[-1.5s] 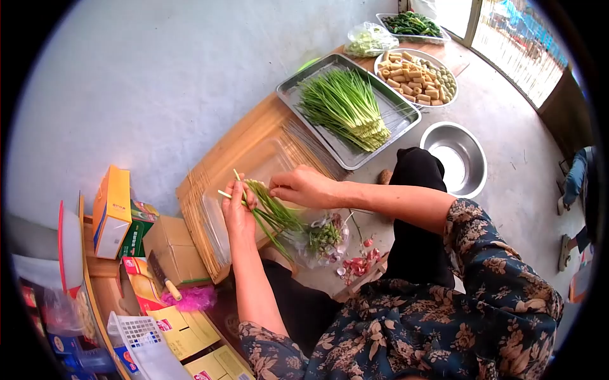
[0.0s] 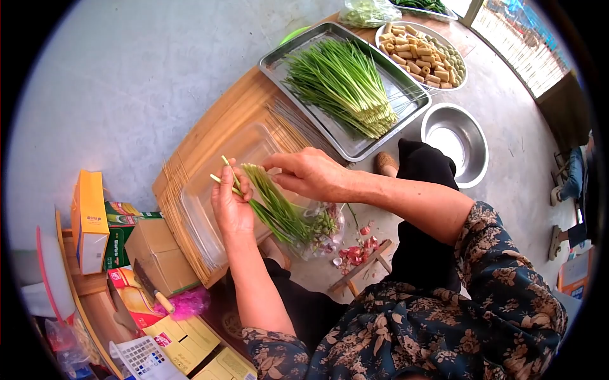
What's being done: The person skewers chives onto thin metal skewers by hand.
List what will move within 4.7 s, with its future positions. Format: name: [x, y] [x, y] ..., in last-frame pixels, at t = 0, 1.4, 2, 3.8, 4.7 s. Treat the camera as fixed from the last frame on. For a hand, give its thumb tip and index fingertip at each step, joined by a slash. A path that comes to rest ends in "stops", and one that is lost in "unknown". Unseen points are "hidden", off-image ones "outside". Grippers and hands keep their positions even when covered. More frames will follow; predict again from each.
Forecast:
bunch of green chives: [261, 207] [264, 207] [267, 207] [263, 202] [283, 199]
thin metal skewer: [255, 168] [261, 166] [265, 165] [267, 167] [281, 170]
left hand: [225, 168]/[232, 161] [228, 167]/[235, 160] [241, 168]/[246, 164] [237, 167]/[239, 160] [271, 172]/[272, 161]

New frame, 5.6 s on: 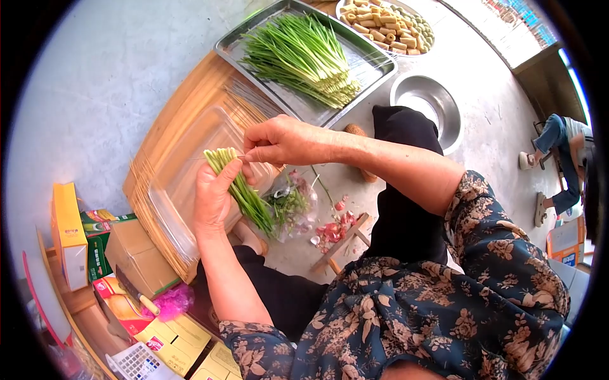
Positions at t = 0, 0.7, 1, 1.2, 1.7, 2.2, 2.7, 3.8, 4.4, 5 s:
bunch of green chives: [240, 190] [210, 206] [232, 177] [230, 211] [264, 186] [245, 189] [254, 186] [224, 191] stops
thin metal skewer: [240, 156] [235, 135] [235, 128] [245, 117] [219, 129] [231, 105] [228, 107] [226, 148] stops
left hand: [236, 159]/[242, 158] [164, 168]/[173, 169] [240, 148]/[221, 129] [250, 148]/[221, 122] [267, 158]/[246, 126] [237, 150]/[237, 145] [248, 148]/[246, 139] [198, 154]/[196, 150] unknown
right hand: [249, 159]/[258, 159] [255, 150]/[260, 152] [230, 155]/[240, 148] [230, 135]/[240, 141] [243, 148]/[245, 155] [238, 140]/[241, 135] [241, 141]/[244, 140] [246, 159]/[239, 165] [251, 164]/[242, 167] [251, 165]/[245, 168]

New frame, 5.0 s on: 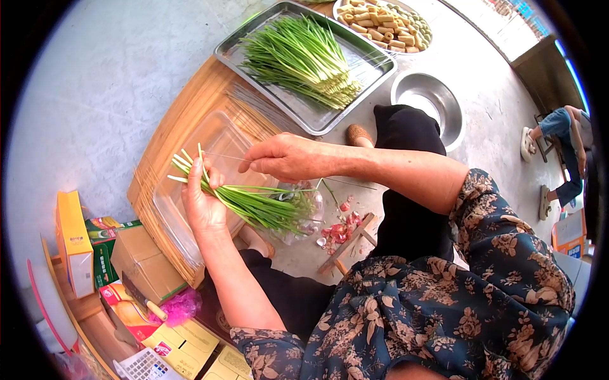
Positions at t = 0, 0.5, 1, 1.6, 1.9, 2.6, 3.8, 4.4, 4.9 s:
bunch of green chives: [231, 195] [234, 195] [231, 196] [231, 197] [234, 197] [248, 194] [242, 240] stops
thin metal skewer: [228, 157] [231, 157] [231, 158] [237, 158] [238, 159] [245, 151] hidden hidden hidden
left hand: [196, 160]/[201, 154] [198, 160]/[203, 155] [199, 159]/[202, 156] [204, 161]/[202, 156] [210, 161]/[208, 156] [232, 157]/[231, 154] [189, 223]/[194, 222] [192, 222]/[196, 220] [193, 219]/[197, 217]
right hand: [255, 168]/[249, 172] [258, 168]/[250, 172] [258, 166]/[248, 168] [260, 168]/[253, 171] [258, 167]/[251, 171] [254, 169]/[254, 177] [379, 97]/[367, 90] [375, 96]/[368, 89] [372, 93]/[365, 88]

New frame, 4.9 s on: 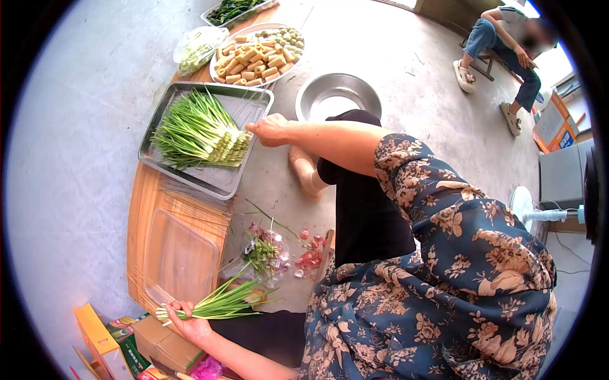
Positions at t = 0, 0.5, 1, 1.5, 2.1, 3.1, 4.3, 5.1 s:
bunch of green chives: [208, 306] [208, 305] [209, 304] [208, 304] [205, 304] [184, 277] [176, 279] hidden
thin metal skewer: hidden hidden hidden hidden hidden [144, 235] [153, 259] hidden
left hand: [166, 306]/[169, 303] [165, 304]/[169, 302] [166, 303]/[169, 301] [167, 302]/[170, 300] [165, 298]/[168, 295] [140, 262]/[147, 258] [139, 266]/[143, 256] unknown
right hand: [262, 135]/[256, 132] [260, 138]/[251, 133] [254, 136]/[248, 131] [254, 136]/[235, 122] [215, 177]/[216, 173] [148, 240]/[156, 242] [165, 257]/[164, 255] unknown

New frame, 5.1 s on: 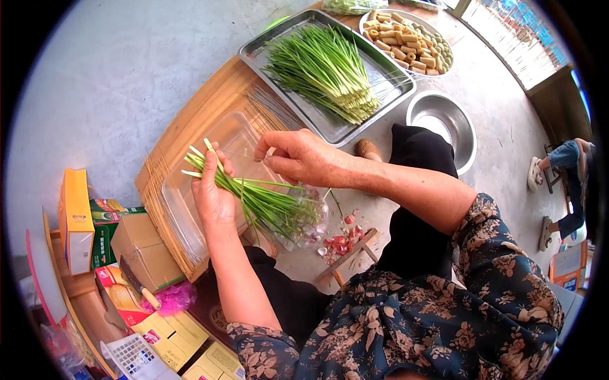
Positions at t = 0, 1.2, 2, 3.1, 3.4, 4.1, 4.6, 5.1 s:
thin metal skewer: hidden [243, 158] [243, 159] [244, 159] [245, 159] [249, 157] [250, 141] [250, 149]

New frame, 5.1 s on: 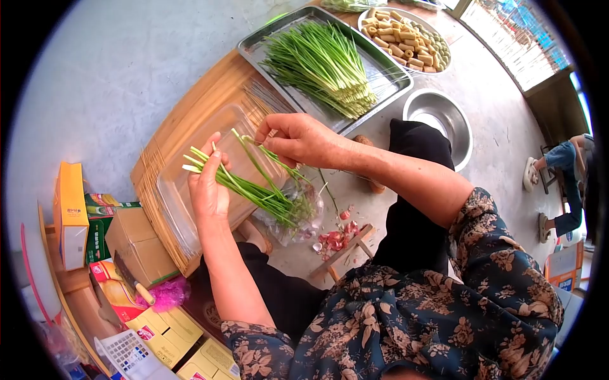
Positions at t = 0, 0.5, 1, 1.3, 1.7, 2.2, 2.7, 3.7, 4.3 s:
thin metal skewer: [245, 140] [239, 150] [239, 150] [239, 151] [240, 150] [242, 148] [246, 122] [235, 153] [237, 151]

